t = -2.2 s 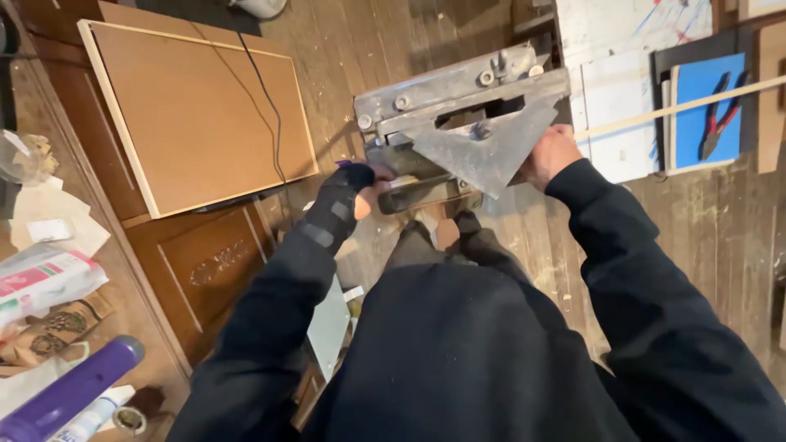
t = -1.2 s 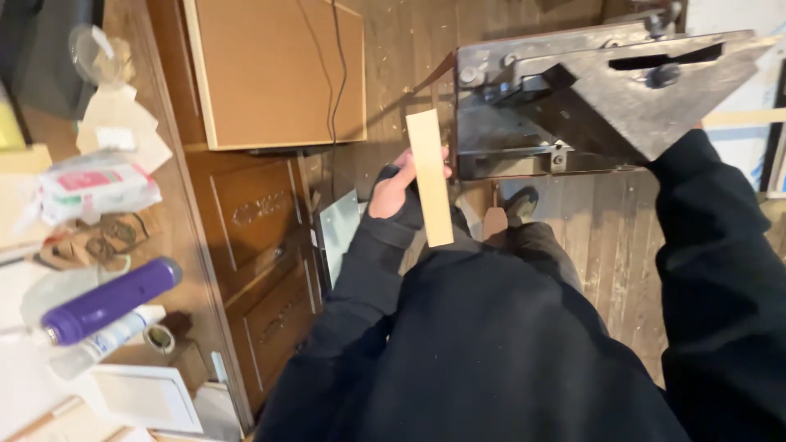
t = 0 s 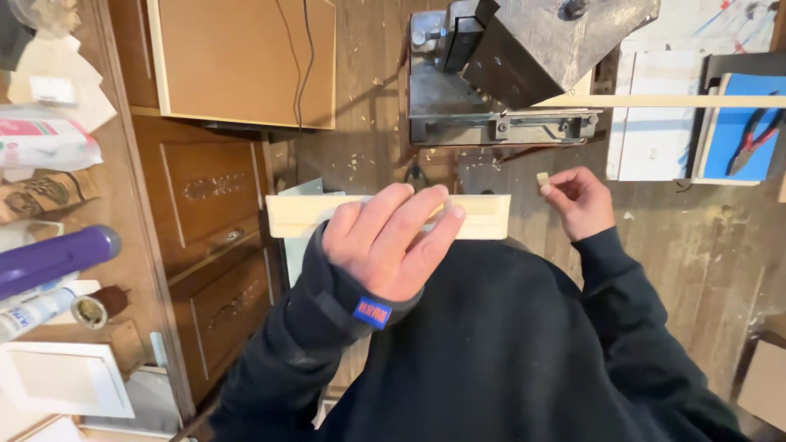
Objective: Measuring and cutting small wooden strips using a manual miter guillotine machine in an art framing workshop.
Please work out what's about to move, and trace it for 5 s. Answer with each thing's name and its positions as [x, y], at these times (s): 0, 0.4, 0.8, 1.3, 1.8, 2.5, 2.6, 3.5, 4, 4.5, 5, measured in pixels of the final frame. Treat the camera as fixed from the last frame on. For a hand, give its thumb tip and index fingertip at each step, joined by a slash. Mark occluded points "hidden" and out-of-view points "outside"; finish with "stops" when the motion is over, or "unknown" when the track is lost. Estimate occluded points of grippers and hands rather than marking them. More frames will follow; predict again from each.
long wooden molding strip: [669, 101] [669, 101] [669, 101] [669, 101] [669, 101] [669, 101] [669, 101] [721, 136] outside outside outside
short mitered wooden piece: [388, 209] [496, 204] [579, 203] [668, 185] [593, 222] [495, 263] [493, 285] [605, 198] [597, 149] stops
short mitered wooden piece: [388, 227] [503, 216] [565, 218] [677, 195] [685, 161] [708, 162] stops
tiny wooden block: [543, 180] hidden hidden hidden hidden [541, 254] [540, 267] hidden hidden hidden hidden
left hand: [429, 224]/[457, 199] [478, 222]/[494, 195] [577, 179]/[593, 177] [690, 181]/[690, 177] [606, 195]/[611, 187] [497, 279]/[505, 271] [494, 295]/[504, 286] [613, 186]/[625, 165] [601, 143]/[598, 136] [604, 130]/[592, 126] [609, 129]/[597, 123]
right hand: [547, 184]/[554, 180] [530, 220]/[523, 207] [560, 234]/[562, 210] [670, 223]/[669, 207] [679, 169]/[683, 172] [546, 260]/[544, 251] [537, 270]/[540, 265] [695, 136]/[683, 127] [682, 124]/[673, 128] [657, 134]/[646, 132] [659, 136]/[635, 126]

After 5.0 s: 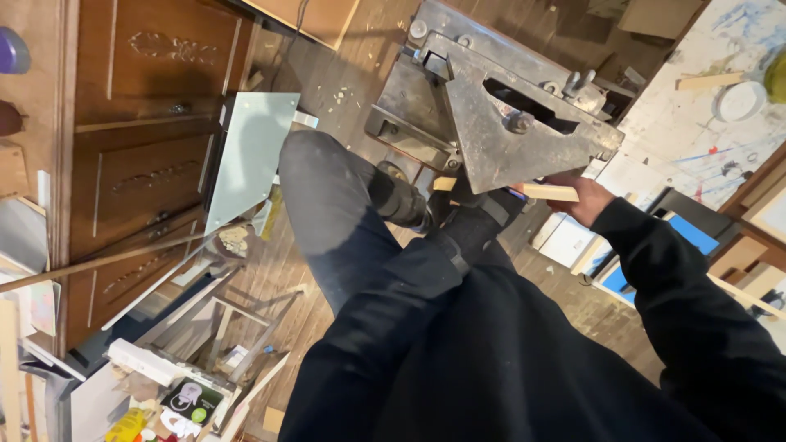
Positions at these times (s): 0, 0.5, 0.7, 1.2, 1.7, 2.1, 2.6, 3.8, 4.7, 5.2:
long wooden molding strip: [718, 284] [718, 286] [723, 287] [720, 278] [718, 280] [720, 277] [662, 235] [541, 423] [474, 403] [469, 336]
short mitered wooden piece: [510, 189] [510, 189] [512, 192] [510, 182] [511, 183] [509, 183] [528, 216] [368, 348] [294, 375] [315, 363]
tiny wooden block: hidden hidden hidden hidden hidden hidden hidden hidden [381, 423] [413, 381]
left hand: [523, 176]/[518, 165] [525, 183]/[523, 173] [525, 181]/[520, 170] [522, 169]/[518, 166] [524, 167]/[518, 163] [517, 171]/[509, 160] [535, 200]/[535, 179] [378, 348]/[383, 341] [296, 364]/[296, 366] [320, 358]/[320, 358]
right hand: [554, 204]/[544, 185] [553, 205]/[544, 192] [554, 206]/[545, 195] [550, 195]/[544, 185] [549, 197]/[547, 192] [550, 197]/[546, 189] [571, 206]/[582, 197] [405, 357]/[413, 354] [376, 405]/[384, 398] [404, 373]/[413, 369]

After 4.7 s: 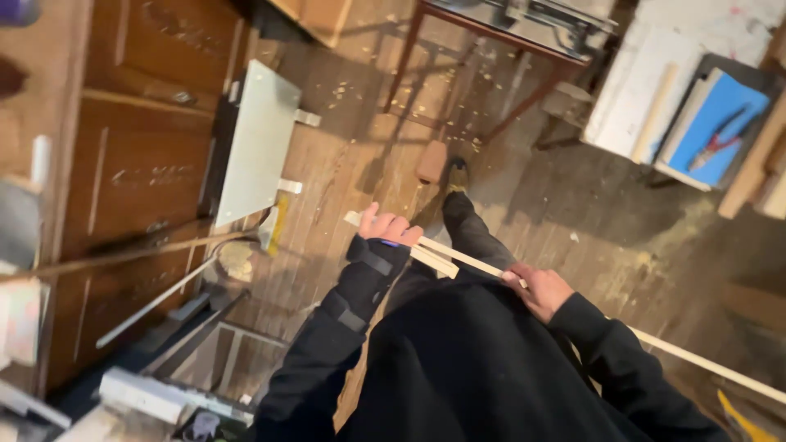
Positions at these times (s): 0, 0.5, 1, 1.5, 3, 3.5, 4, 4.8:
long wooden molding strip: [589, 311] [560, 249] [601, 202] [706, 239] hidden hidden [471, 107] outside
short mitered wooden piece: [409, 249] [435, 228] [467, 169] [471, 162] hidden hidden [456, 116] outside
tiny wooden block: [523, 284] [543, 243] [575, 192] [562, 190] [549, 42] hidden hidden outside
left hand: [411, 237]/[411, 238] [440, 220]/[440, 219] [470, 161]/[474, 158] [472, 154]/[480, 150] unknown
right hand: [507, 276]/[508, 279] [529, 242]/[532, 248] [558, 189]/[560, 197] [545, 191]/[544, 207] [537, 71]/[535, 68] [524, 76]/[525, 75] [533, 89]/[540, 89] outside

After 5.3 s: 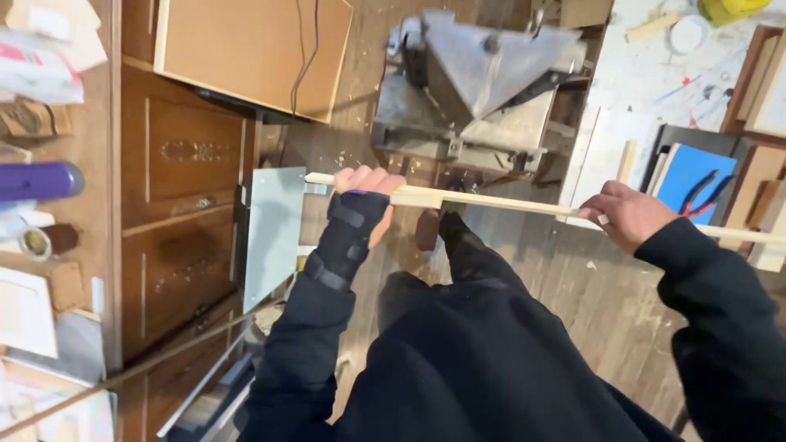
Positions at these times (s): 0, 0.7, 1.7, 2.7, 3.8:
long wooden molding strip: [547, 209] [541, 168] [566, 163] [518, 153] [446, 148]
short mitered wooden piece: [387, 195] [363, 144] [347, 134] [367, 133] [336, 129]
left hand: [390, 199]/[401, 193] [352, 147]/[367, 139] [388, 141]/[384, 119] [378, 133]/[382, 124] [302, 130]/[300, 121]
right hand: [596, 222]/[587, 215] [559, 174]/[558, 170] [505, 172]/[514, 172] [396, 156]/[391, 124] [383, 162]/[367, 128]

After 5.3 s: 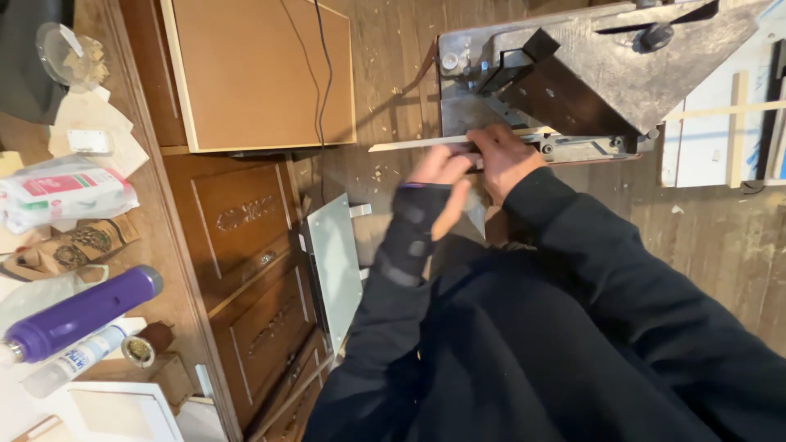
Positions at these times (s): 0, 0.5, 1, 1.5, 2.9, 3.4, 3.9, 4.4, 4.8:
long wooden molding strip: [577, 125] [684, 109] [700, 107] [686, 111] [675, 135] [682, 130] [729, 118] [749, 112] [722, 116]
short mitered wooden piece: [510, 135] [475, 138] [476, 139] [500, 137] [509, 149] [514, 151] [521, 144] [526, 142] [519, 144]
left hand: [468, 180]/[469, 158] [441, 135]/[448, 125] [457, 132]/[462, 126] [477, 130]/[471, 125] [486, 153]/[484, 147] [493, 157]/[491, 149] [506, 146]/[502, 139] [520, 141]/[515, 137] [516, 142]/[514, 137]
right hand: [483, 164]/[472, 133] [493, 158]/[490, 124] [490, 155]/[479, 130] [492, 158]/[489, 135] [667, 204]/[660, 188] [651, 172]/[658, 165] [638, 127]/[630, 111] [652, 124]/[643, 105] [626, 140]/[616, 117]

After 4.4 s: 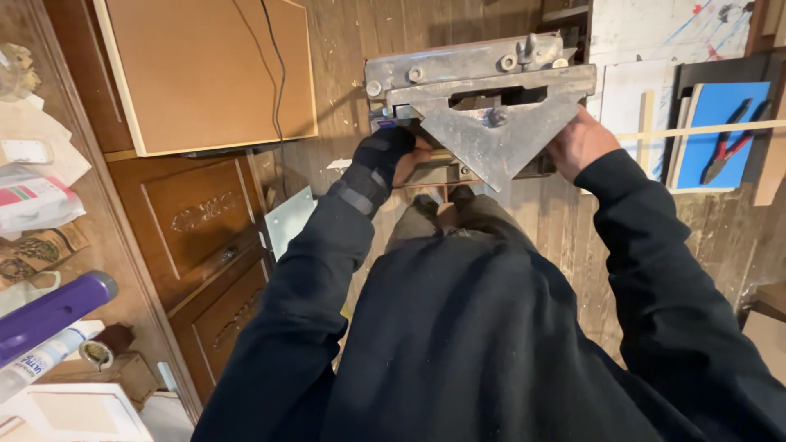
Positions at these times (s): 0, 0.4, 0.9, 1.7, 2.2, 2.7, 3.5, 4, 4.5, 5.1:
long wooden molding strip: [624, 136] [600, 140] [589, 141] [573, 139] [577, 145] [578, 140] [587, 138] [636, 136] [632, 137] [629, 142]
right hand: [548, 142]/[539, 123] [517, 160]/[507, 137] [502, 164]/[498, 136] [498, 163]/[493, 139] [490, 163]/[495, 136] [496, 160]/[495, 137] [490, 170]/[493, 136] [488, 177]/[494, 140] [493, 173]/[494, 147] [495, 169]/[496, 143]

